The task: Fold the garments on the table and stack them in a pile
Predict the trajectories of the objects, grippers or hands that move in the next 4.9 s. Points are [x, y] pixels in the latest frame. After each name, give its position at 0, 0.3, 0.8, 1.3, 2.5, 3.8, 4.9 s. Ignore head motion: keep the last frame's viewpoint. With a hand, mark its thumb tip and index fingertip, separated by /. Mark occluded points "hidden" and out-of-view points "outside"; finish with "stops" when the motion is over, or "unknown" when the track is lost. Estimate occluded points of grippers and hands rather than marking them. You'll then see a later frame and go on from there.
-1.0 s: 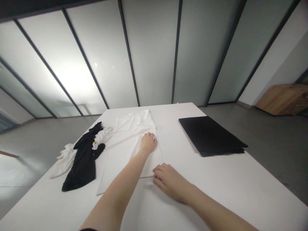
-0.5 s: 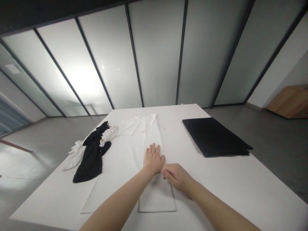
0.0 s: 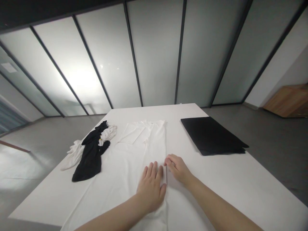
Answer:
white T-shirt: [137, 164] [138, 164] [139, 168] [139, 173] [141, 171] [141, 168] [142, 167]
left hand: [164, 184]/[162, 167] [164, 156]/[162, 150] [167, 164]/[165, 152] [172, 183]/[167, 163] unknown
right hand: [166, 158]/[166, 167] [169, 154]/[166, 160] [172, 152]/[168, 157] [165, 154]/[166, 145] [177, 134]/[177, 133] [162, 136]/[168, 130] [165, 133]/[166, 134]

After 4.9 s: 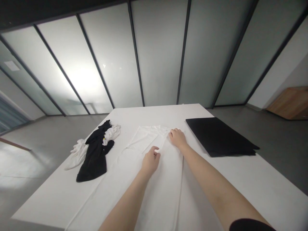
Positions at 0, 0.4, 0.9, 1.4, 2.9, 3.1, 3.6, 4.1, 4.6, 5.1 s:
white T-shirt: [147, 168] [147, 167] [146, 168] [147, 166] [148, 153] [147, 151] [151, 145] [151, 143] [151, 148] [152, 139]
left hand: [158, 154]/[159, 150] [162, 156]/[160, 147] [164, 164]/[162, 154] [167, 168]/[159, 154] [173, 154]/[165, 142] [173, 159]/[166, 146] [159, 162]/[160, 155] [161, 164]/[158, 152] [157, 163]/[156, 155] [148, 158]/[145, 151]
right hand: [171, 133]/[171, 135] [170, 133]/[171, 134] [170, 135]/[170, 134] [164, 151]/[164, 144] [157, 134]/[159, 132] [157, 133]/[159, 129] [158, 129]/[159, 125] [159, 127]/[160, 128] [162, 157]/[164, 147] [159, 146]/[163, 137]

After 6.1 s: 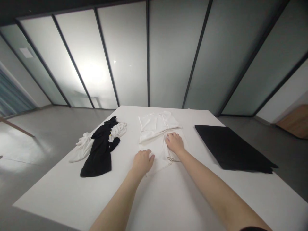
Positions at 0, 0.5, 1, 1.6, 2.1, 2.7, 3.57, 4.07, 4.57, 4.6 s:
white T-shirt: [159, 137] [163, 144] [165, 145] [167, 145] [168, 145] [167, 145] [165, 156] [162, 156] [166, 157] [163, 156]
left hand: [152, 156]/[151, 154] [156, 158]/[157, 155] [155, 159]/[155, 158] [147, 150]/[148, 148] [138, 141]/[140, 142] [139, 142]/[140, 142] [135, 138]/[135, 136] [139, 130]/[137, 130] unknown
right hand: [167, 138]/[168, 136] [178, 159]/[177, 149] [174, 171]/[172, 162] [153, 209]/[146, 199] [145, 210]/[139, 198] [152, 201]/[146, 201] outside outside [189, 230]/[176, 228] [191, 227]/[180, 225]

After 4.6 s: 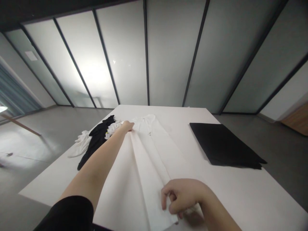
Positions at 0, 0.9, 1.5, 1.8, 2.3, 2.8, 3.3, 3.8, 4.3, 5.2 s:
white T-shirt: [158, 153] [158, 150] [159, 150] [159, 150] [158, 143] [158, 143] [158, 143] [156, 142] [149, 141] [148, 144]
left hand: [136, 124]/[134, 125] [148, 136]/[149, 135] [156, 141]/[151, 137] [160, 144]/[153, 136] [156, 135]/[150, 128] [157, 138]/[150, 134] [154, 134]/[146, 129] [154, 133]/[146, 128] [149, 134]/[146, 128] [150, 134]/[146, 129]
right hand: [173, 215]/[164, 214] [181, 189]/[171, 178] [185, 190]/[178, 187] [172, 173]/[168, 172] [153, 185]/[151, 167] [153, 173]/[153, 163] [152, 182]/[153, 165] [155, 177]/[157, 173] [144, 197]/[137, 189] [148, 192]/[139, 192]

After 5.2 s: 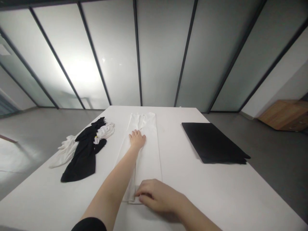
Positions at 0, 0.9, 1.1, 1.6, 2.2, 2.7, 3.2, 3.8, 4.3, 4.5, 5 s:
white T-shirt: [141, 146] [153, 175] [153, 174] [155, 174] [156, 173] [155, 172] [156, 171] [149, 163] [148, 156] stops
left hand: [143, 136]/[139, 131] [149, 173]/[151, 161] [138, 159]/[141, 155] [145, 165]/[146, 159] [150, 174]/[150, 162] [155, 177]/[154, 159] [155, 176]/[152, 158] [152, 164]/[147, 150] [151, 151]/[144, 141] [151, 150]/[145, 141] [148, 152]/[143, 142]
right hand: [142, 200]/[132, 201] [148, 169]/[141, 168] [143, 159]/[138, 153] [149, 140]/[155, 134] [157, 134]/[164, 129] [155, 133]/[160, 129] [153, 147]/[156, 141] [147, 143]/[151, 135] [146, 135]/[146, 129] [146, 135]/[146, 132] [147, 143]/[146, 139]

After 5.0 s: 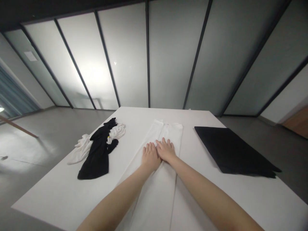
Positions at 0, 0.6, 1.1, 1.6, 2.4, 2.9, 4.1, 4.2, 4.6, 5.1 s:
white T-shirt: [158, 159] [158, 150] [159, 147] [159, 150] [159, 149] [159, 136] [161, 138] stops
left hand: [159, 155]/[154, 144] [161, 173]/[154, 157] [168, 179]/[162, 161] [162, 171]/[159, 160] [147, 159]/[149, 157] [152, 164]/[151, 157] [154, 176]/[151, 174] [154, 181]/[150, 178] [159, 183]/[159, 174] [158, 176]/[157, 177]
right hand: [158, 146]/[156, 141] [158, 134]/[157, 129] [159, 132]/[160, 131] [159, 139]/[156, 137] [153, 155]/[156, 146] [155, 138]/[157, 132] [161, 144]/[162, 143] [161, 148]/[162, 145] [172, 175]/[167, 166] [170, 181]/[167, 178]

